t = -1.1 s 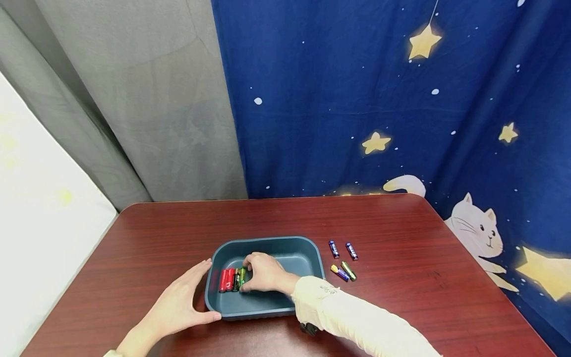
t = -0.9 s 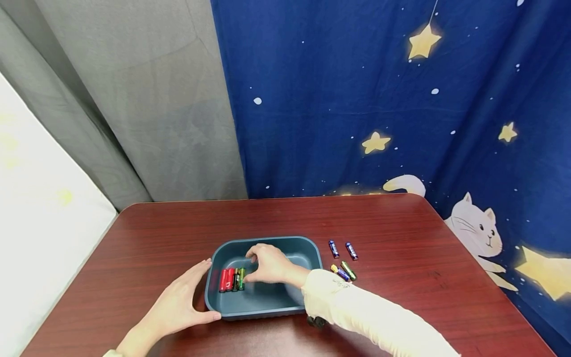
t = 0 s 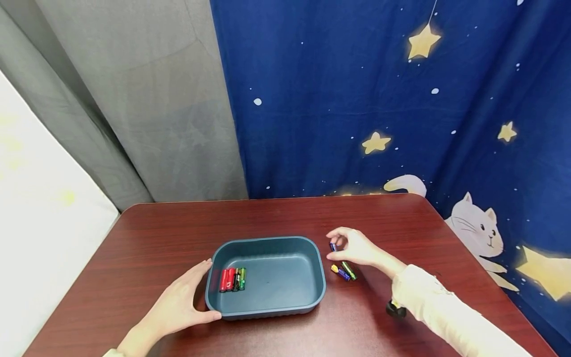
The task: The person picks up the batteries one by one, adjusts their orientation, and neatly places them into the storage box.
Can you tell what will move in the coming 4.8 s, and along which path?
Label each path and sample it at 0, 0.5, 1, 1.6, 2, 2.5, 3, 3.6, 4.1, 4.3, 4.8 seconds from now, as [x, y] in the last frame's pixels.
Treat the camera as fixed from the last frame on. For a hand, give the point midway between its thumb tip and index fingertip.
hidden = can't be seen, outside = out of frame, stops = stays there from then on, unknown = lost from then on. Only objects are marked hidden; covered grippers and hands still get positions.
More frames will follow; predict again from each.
light green battery: [349, 271] [349, 271] [349, 273] [340, 249] [317, 240] [281, 248] [256, 264] [249, 276] stops
right hand: [320, 248] [345, 275] [345, 276] [335, 253] [311, 245] [276, 251] [250, 268] [243, 280] stops

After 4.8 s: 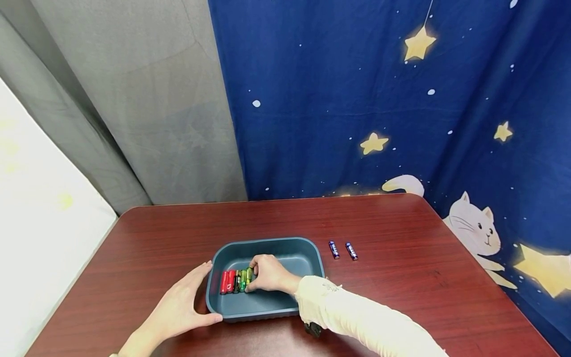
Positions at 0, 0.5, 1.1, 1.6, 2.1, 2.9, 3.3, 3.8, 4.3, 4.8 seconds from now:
blue battery: [352, 251] [352, 251] [352, 251] [352, 251] [352, 251] [352, 251] [351, 244] [348, 233] [333, 228] [309, 236]
right hand: [242, 281] [247, 272] [313, 242] [347, 243] [348, 252] [346, 254] [346, 247] [341, 235] [326, 231] [303, 238]

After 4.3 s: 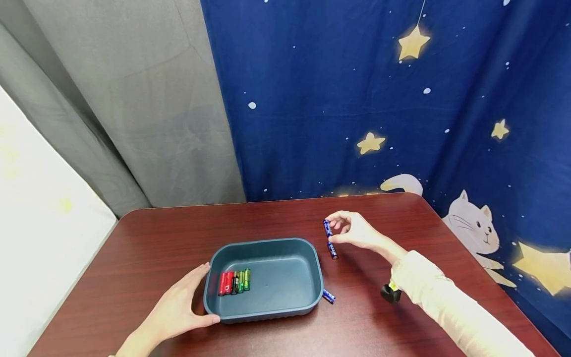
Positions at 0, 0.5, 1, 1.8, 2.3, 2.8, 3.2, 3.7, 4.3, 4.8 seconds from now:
blue battery: [328, 228] [304, 236] [280, 248] [259, 265] [254, 275] [252, 280] [253, 280] [258, 279] stops
right hand: [323, 231] [300, 239] [275, 251] [252, 270] [249, 278] [247, 284] [248, 278] [278, 247] [327, 232] [330, 250]

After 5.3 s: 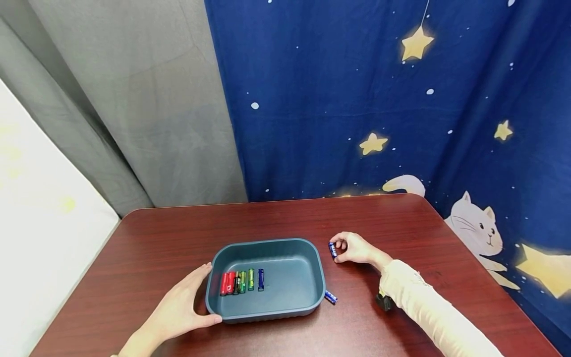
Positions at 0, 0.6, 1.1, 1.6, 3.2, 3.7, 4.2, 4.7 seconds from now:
blue battery: [333, 251] [333, 242] [324, 234] [301, 237] [265, 278] stops
right hand: [329, 254] [328, 245] [319, 236] [296, 240] [259, 281] [254, 284] [255, 283] [261, 269]

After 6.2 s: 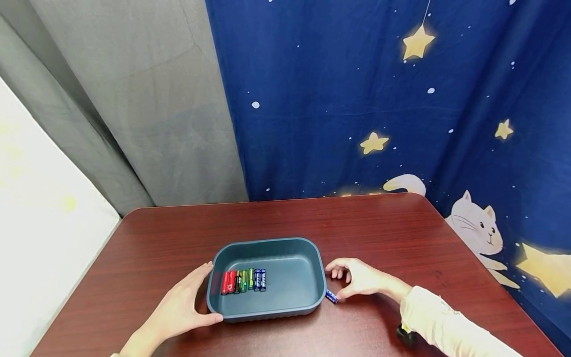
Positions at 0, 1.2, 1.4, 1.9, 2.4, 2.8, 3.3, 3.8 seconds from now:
blue and yellow battery: [329, 295] [330, 296] [332, 292] [340, 278] [333, 246] [308, 238] [279, 249] [269, 267]
right hand: [327, 285] [327, 299] [327, 296] [335, 281] [327, 251] [302, 242] [273, 252] [263, 271]

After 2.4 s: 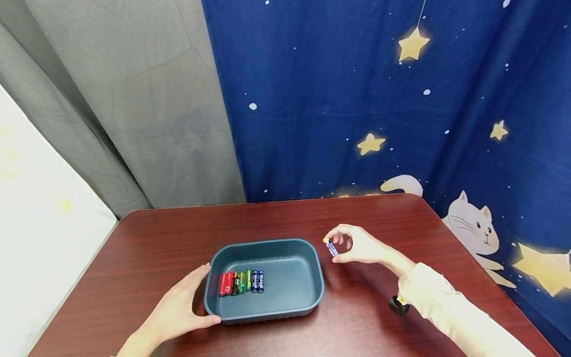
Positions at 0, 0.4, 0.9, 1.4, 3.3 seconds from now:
blue and yellow battery: [330, 247] [306, 239] [277, 250] [267, 268] [265, 280]
right hand: [324, 252] [299, 243] [270, 253] [260, 272] [262, 276]

